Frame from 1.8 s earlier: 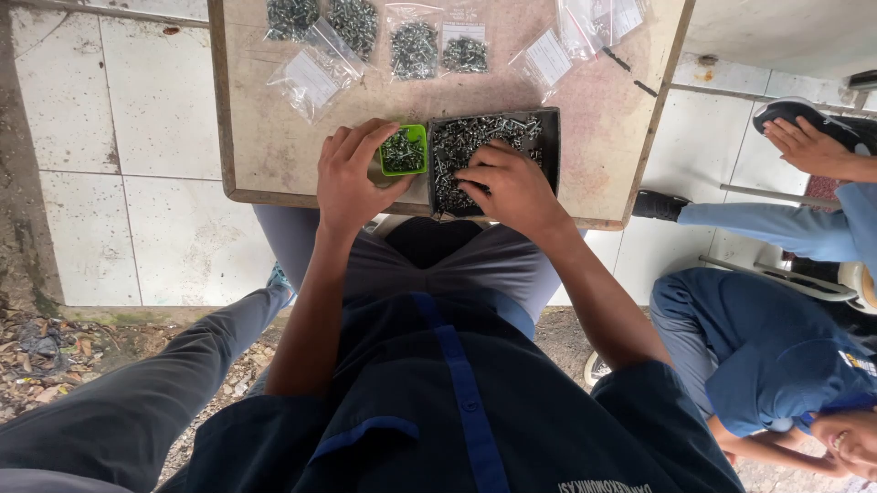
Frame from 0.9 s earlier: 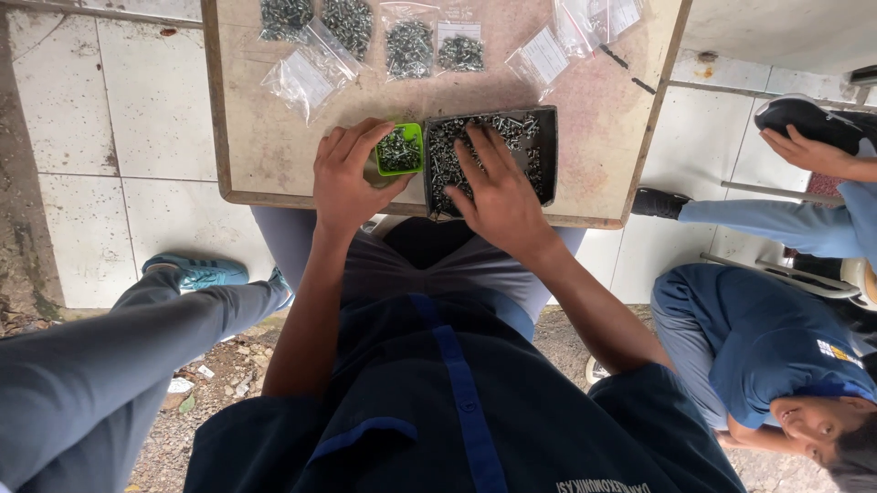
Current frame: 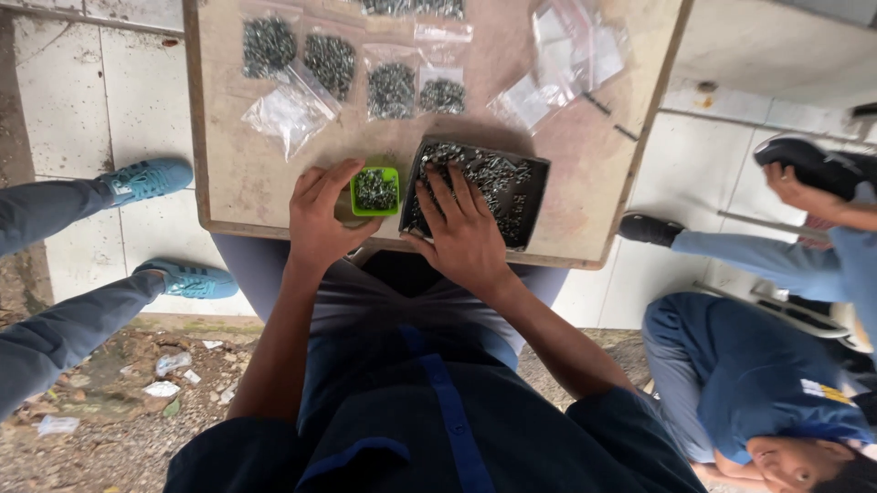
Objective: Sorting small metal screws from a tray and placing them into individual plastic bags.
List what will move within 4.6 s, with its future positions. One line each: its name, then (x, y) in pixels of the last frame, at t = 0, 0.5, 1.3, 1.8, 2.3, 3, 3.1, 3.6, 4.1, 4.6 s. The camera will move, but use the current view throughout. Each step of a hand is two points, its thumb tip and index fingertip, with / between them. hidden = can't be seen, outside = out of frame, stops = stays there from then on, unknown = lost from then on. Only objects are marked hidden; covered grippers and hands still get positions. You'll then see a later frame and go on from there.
small green plastic cup: (374, 190) (375, 195) (375, 187) (376, 186) (379, 185) (378, 188) (379, 189) (380, 184) (363, 175) (364, 175)
left hand: (381, 207)/(360, 158) (388, 216)/(365, 158) (393, 208)/(368, 156) (393, 207)/(359, 151) (390, 204)/(361, 148) (398, 216)/(375, 150) (399, 214)/(374, 148) (396, 206)/(372, 153) (392, 192)/(343, 149) (383, 196)/(350, 146)
right hand: (399, 235)/(417, 182) (410, 237)/(414, 187) (419, 226)/(420, 176) (403, 237)/(417, 180) (423, 199)/(430, 171) (429, 204)/(431, 177) (430, 202)/(431, 176) (431, 199)/(436, 173) (430, 194)/(434, 170) (430, 199)/(433, 178)

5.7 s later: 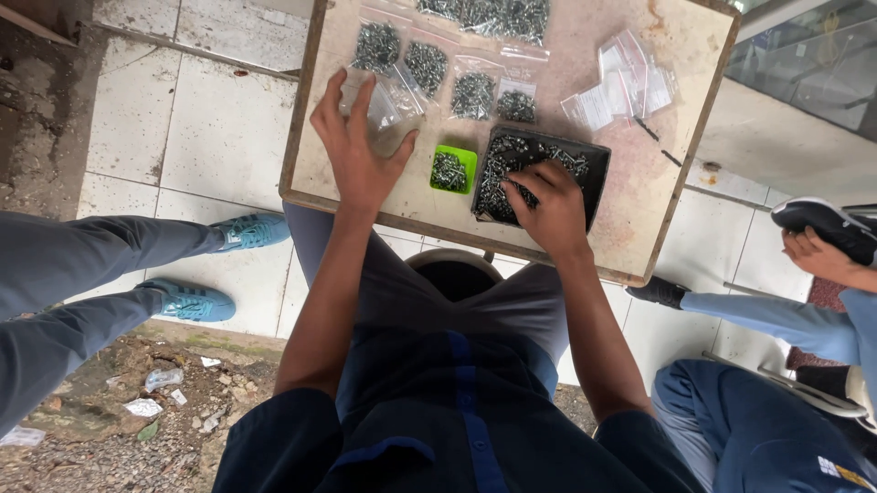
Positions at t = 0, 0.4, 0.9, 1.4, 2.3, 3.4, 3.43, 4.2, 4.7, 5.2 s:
small green plastic cup: (452, 170) (452, 170) (439, 172) (532, 159) (561, 166) stops
clear zip bag with white label: (385, 107) (399, 114) (402, 123) (392, 127) (476, 186) (499, 150) (498, 148) (505, 160) (481, 169) (466, 175)
left hand: (420, 124)/(371, 77) (421, 126)/(396, 89) (423, 143)/(394, 87) (424, 144)/(398, 91) (485, 174)/(504, 148) (478, 172)/(488, 158) (477, 171)/(487, 157) (445, 137)/(436, 81) (423, 117)/(454, 87) (433, 121)/(452, 117)
right hand: (503, 182)/(510, 179) (512, 171)/(514, 165) (446, 185)/(429, 135) (525, 190)/(528, 130) (497, 187)/(488, 189) (485, 171)/(491, 174) (487, 171)/(493, 174) (501, 156)/(505, 134) (478, 153)/(480, 170) (465, 160)/(470, 183)

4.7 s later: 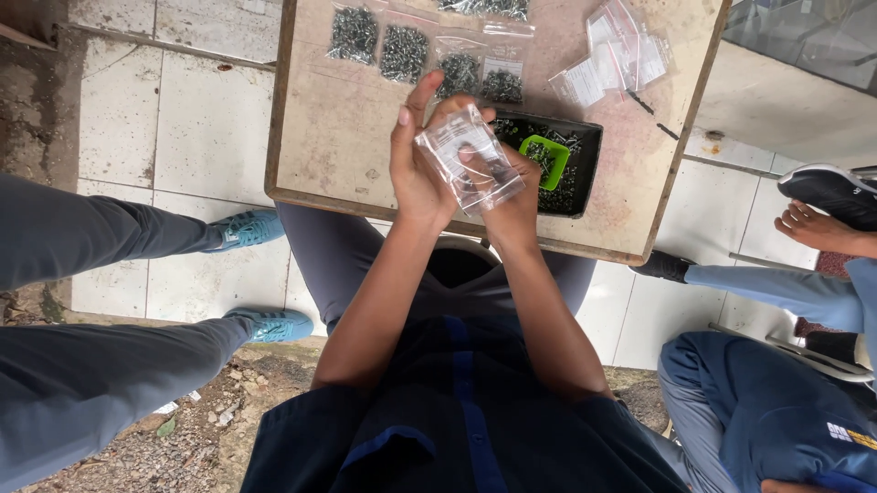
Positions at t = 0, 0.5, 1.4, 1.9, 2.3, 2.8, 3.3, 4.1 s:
small green plastic cup: (544, 162) (544, 162) (532, 167) (513, 165) (507, 161) (504, 161) (498, 157) (500, 154)
clear zip bag with white label: (469, 159) (454, 165) (417, 140) (432, 137) (441, 138) (443, 135) (437, 138) (450, 139)
left hand: (402, 112)/(433, 77) (415, 113)/(434, 107) (377, 94)/(395, 94) (383, 96)/(406, 93) (393, 102)/(416, 97) (394, 104)/(419, 89) (385, 110)/(417, 94) (402, 113)/(437, 99)
right hand: (462, 144)/(466, 161) (450, 152)/(457, 175) (525, 197)/(547, 140) (504, 195)/(529, 139) (497, 190)/(527, 130) (494, 192)/(524, 129) (488, 186)/(522, 129) (500, 187)/(513, 123)

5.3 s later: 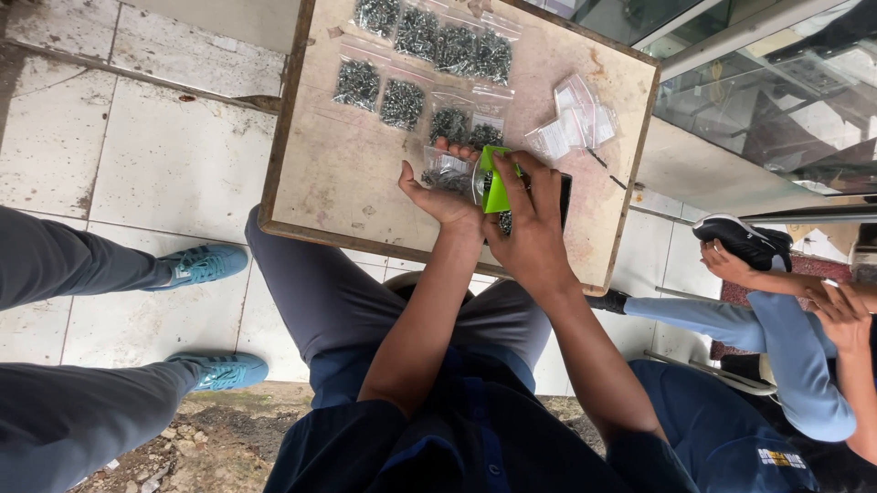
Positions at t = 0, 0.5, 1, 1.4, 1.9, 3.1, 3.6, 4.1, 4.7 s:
small green plastic cup: (497, 179) (493, 169) (495, 174) (557, 146) (532, 138) stops
left hand: (403, 161)/(445, 138) (398, 161)/(443, 139) (404, 159)/(446, 143) (416, 143)/(437, 135) (424, 139)/(436, 127) (430, 164)/(430, 166) (434, 161)/(439, 161) (434, 167)/(440, 165) (422, 179)/(419, 178)
right hand: (497, 208)/(491, 153) (497, 194)/(480, 145) (498, 194)/(485, 156) (539, 170)/(582, 138) (464, 184)/(481, 176) (460, 151)/(452, 146) (468, 160)/(464, 154) (461, 164)/(462, 164) (451, 175)/(451, 178)

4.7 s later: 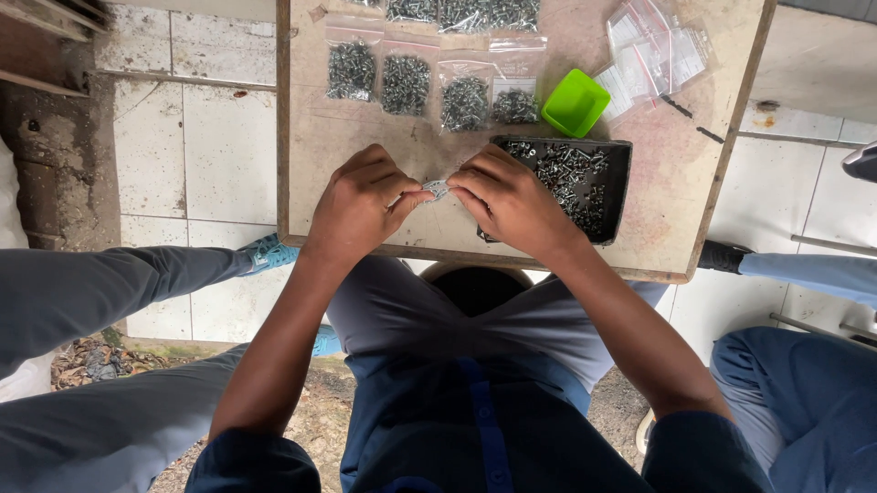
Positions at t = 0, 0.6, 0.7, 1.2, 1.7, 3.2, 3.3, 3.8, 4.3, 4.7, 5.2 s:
clear zip bag with white label: (436, 189) (450, 191) (449, 190) (442, 191) (444, 190) (466, 204) (463, 206) (458, 184) (481, 174) (448, 156) (385, 186)
left hand: (424, 189)/(419, 190) (439, 196)/(440, 198) (437, 194)/(438, 196) (420, 189)/(417, 204) (418, 187)/(415, 212) (437, 208)/(426, 223) (429, 212)/(418, 228) (436, 171)/(436, 171) (473, 204)/(470, 178) (427, 179)/(427, 173) (370, 218)/(344, 203)
right hand: (453, 184)/(454, 187) (461, 191)/(455, 192) (461, 192)/(454, 195) (454, 188)/(448, 185) (448, 191)/(445, 193) (488, 203)/(481, 207) (489, 206)/(482, 208) (498, 178)/(493, 180) (526, 161)/(524, 161) (487, 178)/(483, 182) (432, 192)/(427, 192)

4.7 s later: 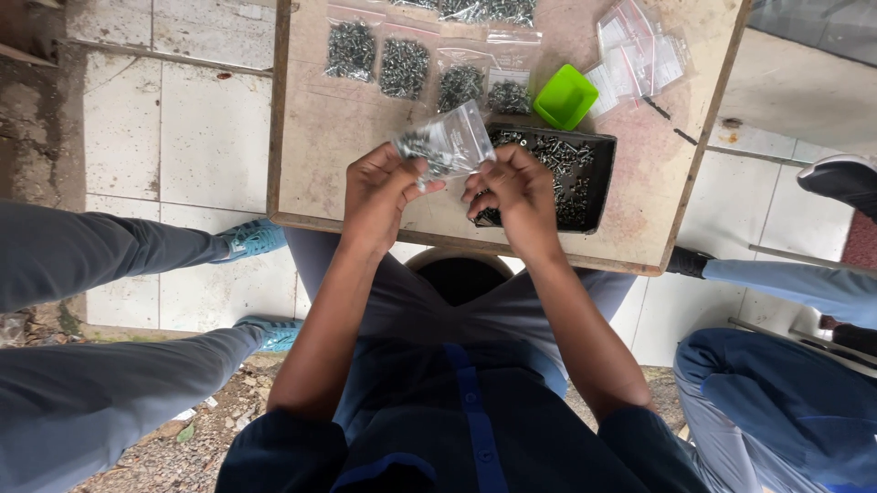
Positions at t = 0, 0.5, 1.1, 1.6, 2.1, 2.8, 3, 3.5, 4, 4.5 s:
clear zip bag with white label: (444, 144) (381, 169) (354, 139) stops
red-striped zip bag of screws: (351, 48) (351, 48) (351, 48) (352, 47) (345, 57) (255, 120) (283, 120) (295, 169) (307, 158) (298, 143)
left hand: (425, 162)/(425, 157) (369, 195)/(344, 179) (383, 161)/(372, 131) (340, 68)/(352, 46) (315, 64)/(317, 57) (249, 131)/(251, 120) (281, 129)/(281, 122) (298, 167)/(289, 134) (311, 153)/(308, 147) (289, 134)/(304, 131)
right hand: (484, 163)/(479, 167) (430, 174)/(425, 174) (519, 144)/(508, 136) (546, 180)/(541, 173) (554, 178)/(548, 172) (388, 146)/(381, 141) (404, 147)/(399, 146) (396, 122)/(398, 113) (327, 114)/(326, 93) (342, 111)/(336, 115)

